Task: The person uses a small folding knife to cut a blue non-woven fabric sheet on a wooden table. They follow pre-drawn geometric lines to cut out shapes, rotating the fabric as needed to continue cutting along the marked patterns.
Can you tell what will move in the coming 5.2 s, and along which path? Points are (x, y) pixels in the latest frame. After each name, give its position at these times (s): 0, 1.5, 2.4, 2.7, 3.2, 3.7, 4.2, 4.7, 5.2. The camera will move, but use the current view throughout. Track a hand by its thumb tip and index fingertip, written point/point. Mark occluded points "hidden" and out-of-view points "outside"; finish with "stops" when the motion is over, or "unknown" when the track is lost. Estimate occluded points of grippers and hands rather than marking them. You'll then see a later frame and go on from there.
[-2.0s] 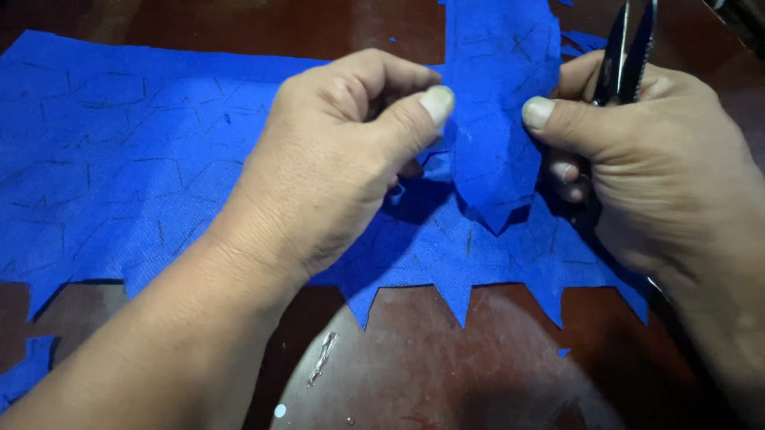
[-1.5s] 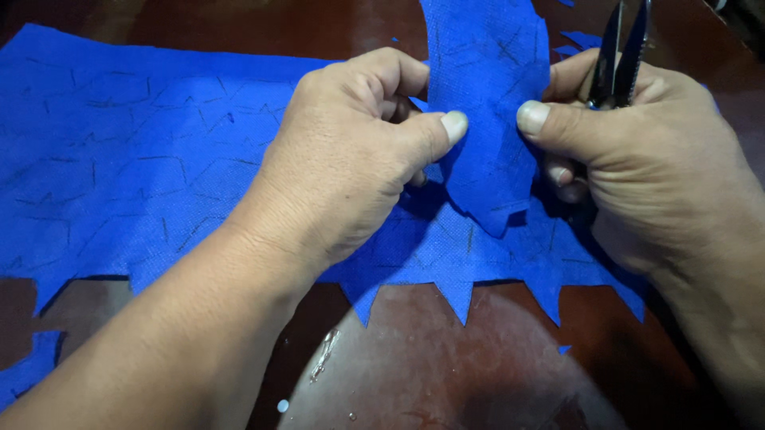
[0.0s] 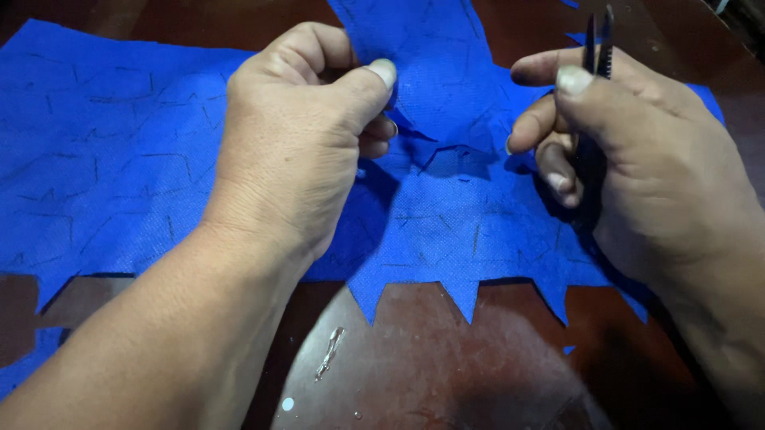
small blue fabric piece: (428, 62) (439, 77) (401, 67) (401, 71) (404, 71) (407, 83) stops
small black cutting snips: (592, 113) (564, 114) (524, 134) (526, 133) (508, 150) (507, 146) (506, 149) (502, 154) (493, 159)
left hand: (388, 65)/(378, 72) (427, 78)/(436, 84) (385, 67)/(388, 61) (374, 48)/(390, 59) (401, 78)/(387, 83) (395, 90)/(393, 91) (411, 124)/(402, 81) (406, 77)/(400, 86) (404, 71)/(388, 86)
right hand: (562, 70)/(523, 71) (530, 57)/(507, 64) (522, 76)/(472, 75) (522, 74)/(471, 77) (494, 95)/(459, 119) (502, 93)/(457, 119) (497, 100)/(457, 114) (488, 92)/(448, 127) (478, 101)/(452, 149)

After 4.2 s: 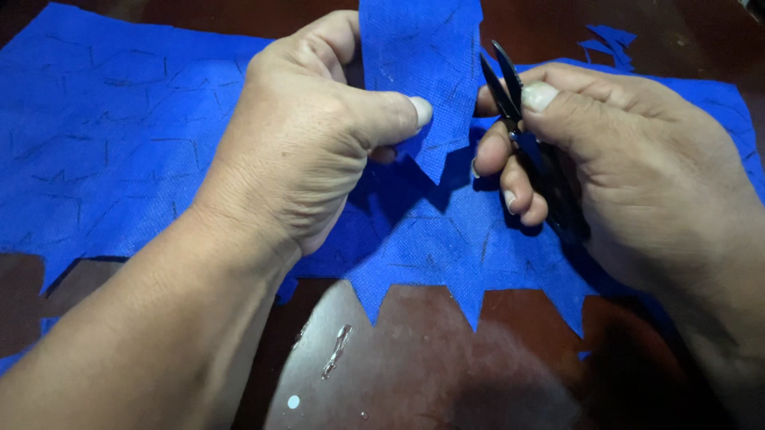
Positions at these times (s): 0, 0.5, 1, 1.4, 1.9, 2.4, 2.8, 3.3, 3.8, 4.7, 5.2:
small blue fabric piece: (427, 74) (429, 76) (426, 76) (432, 78) (451, 63) (438, 33) (423, 24) (429, 27) stops
small black cutting snips: (530, 143) (526, 149) (515, 154) (515, 152) (530, 131) (521, 142) (521, 148) (509, 148) (500, 136) (504, 138) (499, 132)
left hand: (430, 115)/(422, 68) (427, 65)/(420, 73) (424, 58)/(407, 73) (433, 71)/(428, 74) (437, 80)/(442, 87) (431, 68)/(411, 86) (414, 75)/(401, 75) (425, 64)/(407, 83) (424, 65)/(402, 88) (428, 71)/(404, 91) (430, 71)/(404, 93)
right hand: (522, 91)/(478, 107) (513, 82)/(469, 120) (502, 92)/(471, 143) (497, 96)/(480, 149) (518, 73)/(495, 154) (511, 85)/(488, 164) (514, 93)/(463, 122) (500, 96)/(469, 139) (490, 95)/(465, 137) (493, 102)/(477, 140) (489, 96)/(479, 146)

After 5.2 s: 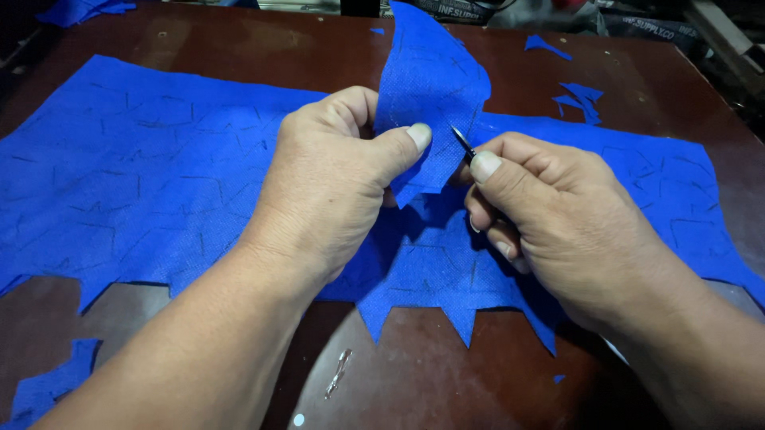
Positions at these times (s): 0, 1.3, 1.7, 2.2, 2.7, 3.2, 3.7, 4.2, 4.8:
small blue fabric piece: (430, 98) (447, 121) (448, 117) (452, 118) (433, 118) (443, 117) (443, 110) (447, 108) (456, 117)
small black cutting snips: (483, 182) (493, 174) (493, 177) (493, 180) (508, 191) (520, 193) (489, 198) (488, 199) (481, 189)
left hand: (426, 130)/(404, 149) (434, 164)/(435, 131) (433, 153)/(431, 137) (435, 157)/(432, 135) (401, 110)/(395, 116) (409, 126)/(410, 120) (411, 119)/(406, 113) (417, 133)/(402, 120) (430, 143)/(417, 124)
right hand: (474, 152)/(466, 192) (477, 148)/(481, 199) (477, 148)/(481, 207) (476, 150)/(485, 199) (505, 145)/(463, 171) (512, 148)/(468, 175) (475, 153)/(441, 192) stops

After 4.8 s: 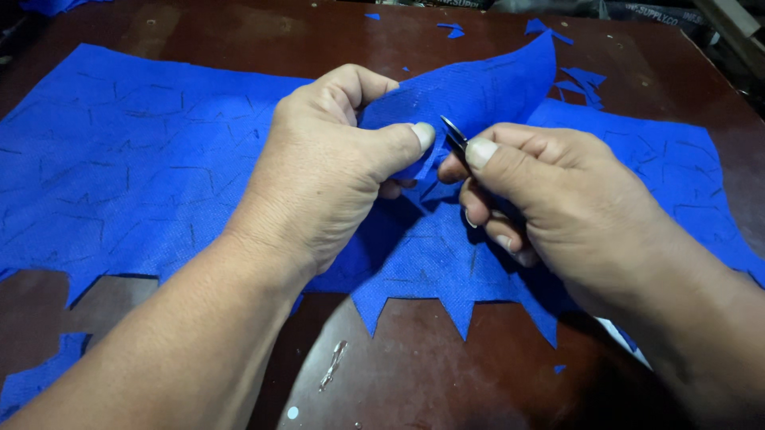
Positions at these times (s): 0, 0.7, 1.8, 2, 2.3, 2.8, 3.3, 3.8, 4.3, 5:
small blue fabric piece: (454, 102) (456, 106) (454, 104) (453, 107) (456, 113) (458, 113) (464, 119) (453, 109) (448, 157) (470, 95)
small black cutting snips: (480, 177) (479, 176) (483, 177) (482, 179) (481, 176) (484, 176) (487, 172) (498, 174) (521, 148) (551, 157)
left hand: (427, 129)/(413, 109) (437, 135)/(424, 113) (431, 116)/(417, 130) (428, 115)/(417, 131) (431, 116)/(417, 131) (433, 113)/(409, 140) (449, 127)/(422, 154) (425, 147)/(437, 128) (441, 178)/(448, 155) (471, 142)/(442, 131)
right hand: (472, 140)/(442, 178) (467, 146)/(450, 179) (469, 141)/(455, 183) (467, 144)/(460, 187) (468, 142)/(470, 200) (470, 139)/(473, 184) (476, 135)/(475, 183) (490, 127)/(473, 171) (457, 163)/(481, 161) (497, 130)/(525, 114)

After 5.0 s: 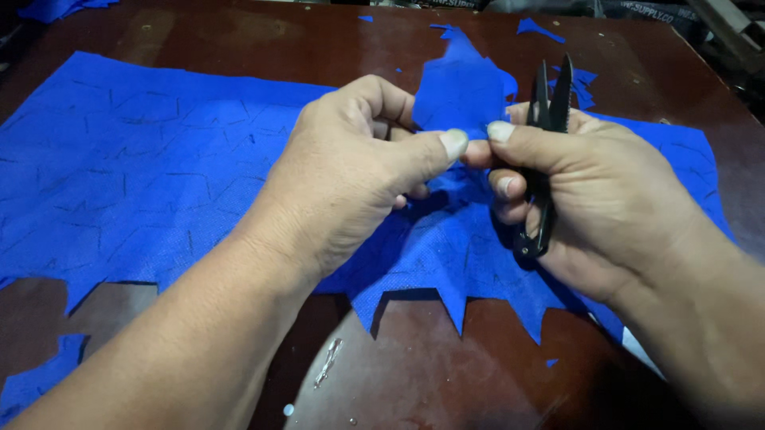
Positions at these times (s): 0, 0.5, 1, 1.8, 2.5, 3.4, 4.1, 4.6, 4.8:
small blue fabric piece: (460, 96) (410, 88) (420, 96) (430, 106) (437, 115) (433, 110) (447, 146) (449, 131) (427, 103)
small black cutting snips: (541, 155) (503, 176) (494, 177) (497, 176) (498, 175) (499, 175) (523, 177) (530, 165) (524, 175)
left hand: (462, 143)/(434, 132) (402, 98)/(367, 115) (409, 108)/(381, 116) (423, 121)/(407, 120) (434, 139)/(416, 132) (425, 128)/(408, 125) (422, 160)/(431, 150) (429, 121)/(413, 132) (401, 113)/(392, 103)
right hand: (488, 130)/(516, 113) (495, 118)/(447, 133) (484, 123)/(446, 152) (484, 119)/(470, 187) (483, 120)/(476, 182) (487, 119)/(470, 187) (525, 86)/(477, 114) (477, 142)/(499, 134) (497, 114)/(474, 133)

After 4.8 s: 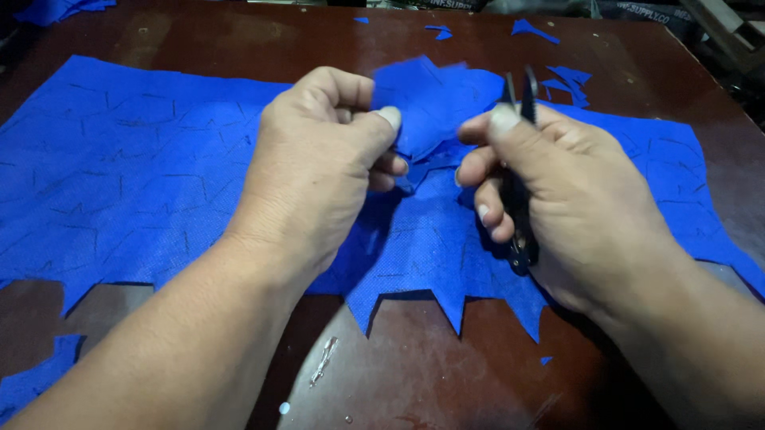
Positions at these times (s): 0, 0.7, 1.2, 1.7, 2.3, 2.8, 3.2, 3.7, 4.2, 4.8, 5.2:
small blue fabric piece: (421, 103) (404, 98) (413, 101) (413, 103) (420, 107) (417, 106) (407, 103) (418, 110) (425, 115) (422, 118) (414, 105)
small black cutting snips: (518, 173) (475, 184) (470, 175) (469, 177) (469, 177) (476, 183) (471, 185) (463, 185) stops
left hand: (394, 112)/(386, 102) (389, 101)/(386, 103) (403, 105)/(389, 113) (402, 109)/(389, 113) (409, 117)/(397, 118) (383, 114)/(392, 107) (382, 107)/(395, 101) (398, 101)/(385, 115) (404, 109)/(391, 121) (405, 111)/(394, 115) (392, 103)/(396, 92)
right hand: (490, 112)/(467, 132) (460, 134)/(428, 163) (458, 138)/(428, 163) (458, 139)/(430, 166) (458, 141)/(455, 189) (462, 139)/(426, 162) (458, 139)/(421, 168) (449, 145)/(418, 178) (449, 148)/(423, 176) (452, 146)/(423, 173) (453, 140)/(422, 170)

